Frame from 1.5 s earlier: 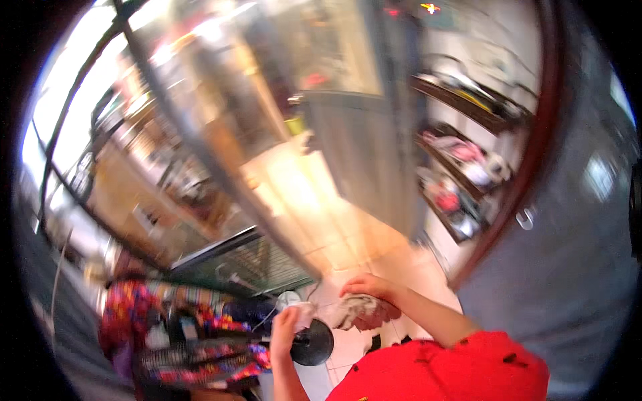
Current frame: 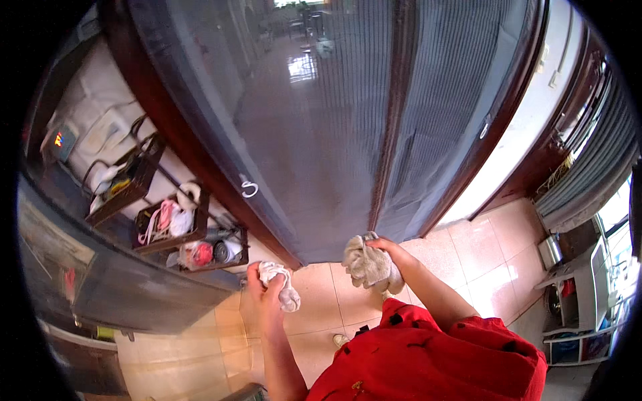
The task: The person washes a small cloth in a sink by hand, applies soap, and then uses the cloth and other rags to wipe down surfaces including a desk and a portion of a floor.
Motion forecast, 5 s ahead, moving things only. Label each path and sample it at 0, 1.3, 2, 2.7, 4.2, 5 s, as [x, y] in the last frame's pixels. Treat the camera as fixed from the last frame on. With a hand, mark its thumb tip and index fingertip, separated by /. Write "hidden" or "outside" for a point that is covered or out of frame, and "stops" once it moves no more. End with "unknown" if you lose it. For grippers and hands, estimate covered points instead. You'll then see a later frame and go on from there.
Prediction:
small white cloth: [280, 285] [261, 102] [243, 109] [228, 95] [242, 45] [216, 30]
larger grey-beige rag: [369, 265] [393, 110] [358, 115] [308, 68] [288, 45] [312, 55]
grey mesh door curtain: [361, 120] [283, 98] hidden hidden hidden hidden
left hand: [281, 276]/[269, 260] [259, 99]/[244, 98] [236, 104]/[233, 105] [224, 90]/[218, 97] [238, 43]/[239, 45] [214, 27]/[213, 27]
right hand: [371, 242]/[358, 249] [403, 98]/[404, 101] [362, 102]/[361, 105] [306, 62]/[307, 66] [288, 41]/[289, 44] [311, 51]/[311, 55]

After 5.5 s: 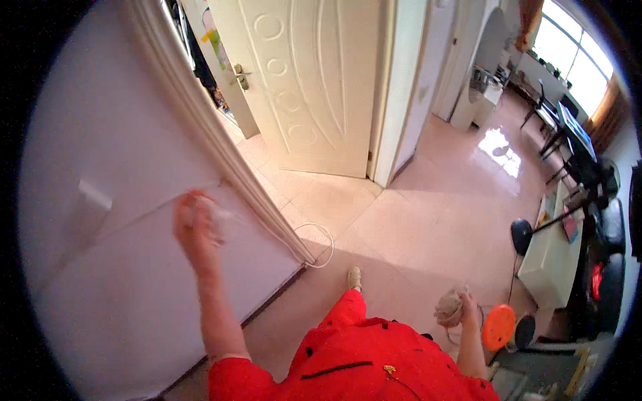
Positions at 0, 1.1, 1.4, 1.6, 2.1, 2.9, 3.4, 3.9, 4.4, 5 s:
small white cloth: [208, 217] [268, 137] [233, 136] [203, 139] [192, 135] [203, 97] [218, 97] [245, 102] [275, 128] [297, 149]
larger grey-beige rag: [449, 307] [368, 141] [306, 126] [278, 125] [245, 120] [239, 101] [227, 118] [238, 123] [240, 142] [250, 157]
cream embossed door: [306, 85] [306, 85] [306, 85] [306, 85] [306, 85] [282, 52] [265, 59] stops
left hand: [202, 203]/[204, 194] [266, 136]/[257, 136] [230, 134]/[223, 138] [202, 140]/[195, 142] [194, 134]/[187, 138] [201, 98]/[204, 96] [216, 98]/[220, 96] [242, 103]/[249, 99] [274, 127]/[279, 126] [295, 148]/[301, 146]
right hand: [463, 294]/[462, 294] [361, 134]/[360, 137] [300, 121]/[299, 125] [272, 121]/[271, 124] [241, 118]/[244, 120] [239, 99]/[243, 98] [230, 114]/[236, 117] [239, 120]/[244, 125] [244, 140]/[246, 144] [253, 157]/[255, 160]

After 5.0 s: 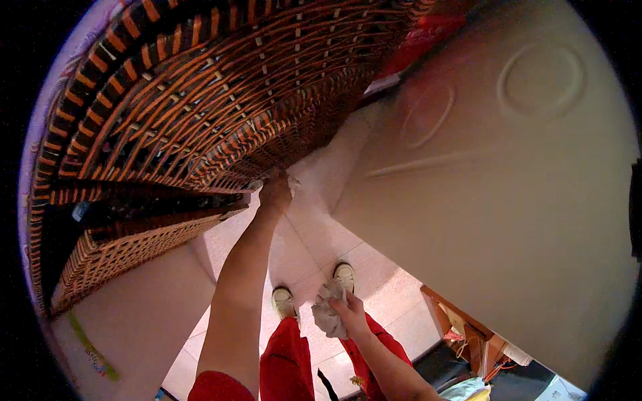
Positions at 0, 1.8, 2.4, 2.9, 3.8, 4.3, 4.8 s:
larger grey-beige rag: [329, 308] [329, 307] [358, 343] [345, 385] [250, 373] [247, 355] [260, 377]
left hand: [288, 190]/[284, 174] [302, 183]/[299, 181] [362, 378]/[360, 372] outside outside outside outside
right hand: [334, 301]/[332, 293] [331, 295]/[327, 287] [348, 329]/[348, 316] [325, 386]/[329, 366] [256, 379]/[241, 368] [258, 358]/[251, 360] [268, 378]/[262, 378]

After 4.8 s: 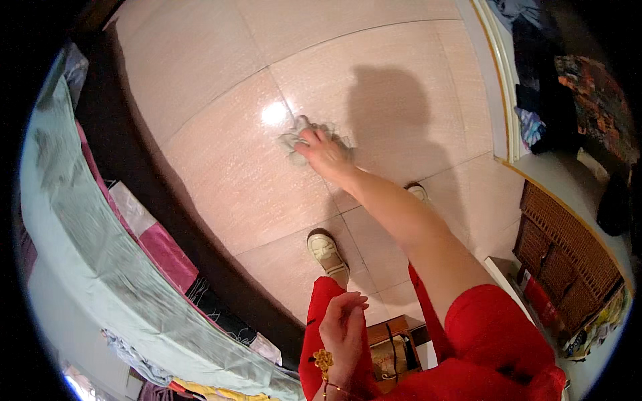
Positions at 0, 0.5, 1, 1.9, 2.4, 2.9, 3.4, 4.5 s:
larger grey-beige rag: [311, 140] [404, 173] [375, 156] [549, 264] [558, 219] [536, 222] outside outside
left hand: [357, 308]/[357, 296] [363, 312]/[363, 302] [355, 311]/[356, 300] [323, 376]/[324, 373] [388, 392]/[385, 387] [509, 342]/[507, 337] [505, 354]/[502, 350] [519, 359]/[518, 354]
right hand: [311, 157]/[305, 142] [405, 174]/[407, 160] [370, 153]/[382, 141] [552, 263]/[556, 231] [584, 218]/[556, 145] [525, 267]/[432, 206] outside outside

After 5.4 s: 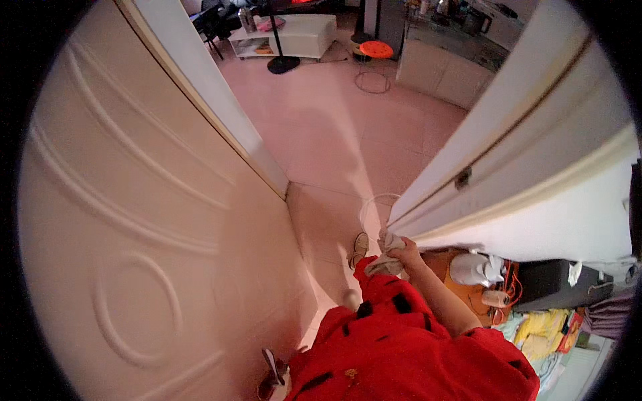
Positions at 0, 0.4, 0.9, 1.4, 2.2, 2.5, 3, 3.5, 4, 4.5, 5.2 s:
larger grey-beige rag: [386, 256] [354, 197] [393, 158] [425, 171] [386, 79] [345, 56] [297, 59] [276, 77] [270, 97] [264, 98] [282, 87]
cream embossed door: [150, 231] [132, 217] [138, 199] [138, 199] [138, 199] [138, 199] hidden hidden hidden hidden hidden
left hand: [301, 340]/[300, 337] [290, 303]/[290, 301] [277, 238]/[278, 236] [291, 166]/[291, 167] [291, 135]/[290, 139] [299, 138]/[299, 143] [237, 94]/[237, 97] [245, 85]/[246, 86] [247, 89]/[248, 89] [248, 85]/[249, 86] [247, 82]/[248, 83]
right hand: [389, 252]/[391, 239] [355, 195]/[354, 187] [394, 154]/[395, 149] [426, 173]/[427, 168] [386, 73]/[390, 74] [344, 52]/[348, 51] [296, 56]/[298, 56] [275, 76]/[278, 74] [270, 98]/[272, 94] [267, 97]/[267, 96] [282, 86]/[283, 87]

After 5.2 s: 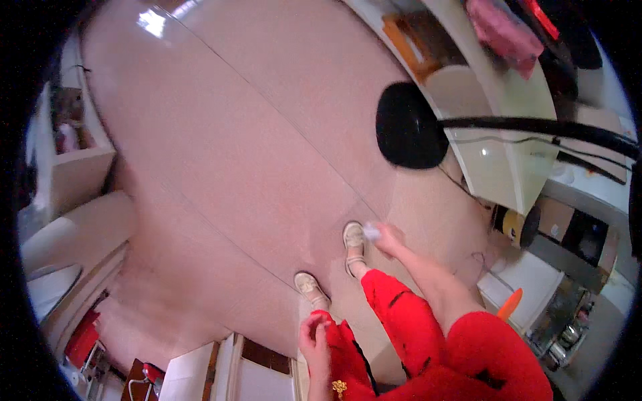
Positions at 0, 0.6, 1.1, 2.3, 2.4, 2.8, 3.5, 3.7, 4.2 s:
larger grey-beige rag: [372, 233] [444, 230] [433, 135] [193, 5] [190, 10] [172, 33] [185, 30] [175, 38] outside
left hand: [318, 326]/[318, 318] [277, 388]/[272, 377] [121, 283]/[120, 266] [112, 7]/[115, 5] [122, 4]/[125, 2] [128, 21]/[131, 21] [119, 20]/[122, 19] [126, 25]/[129, 25] [133, 13]/[136, 13]
right hand: [373, 240]/[374, 234] [441, 234]/[443, 214] [427, 135]/[429, 117] [198, 3]/[199, 1] [195, 9]/[195, 7] [178, 32]/[175, 31] [173, 44]/[173, 42] [179, 37]/[179, 36] outside

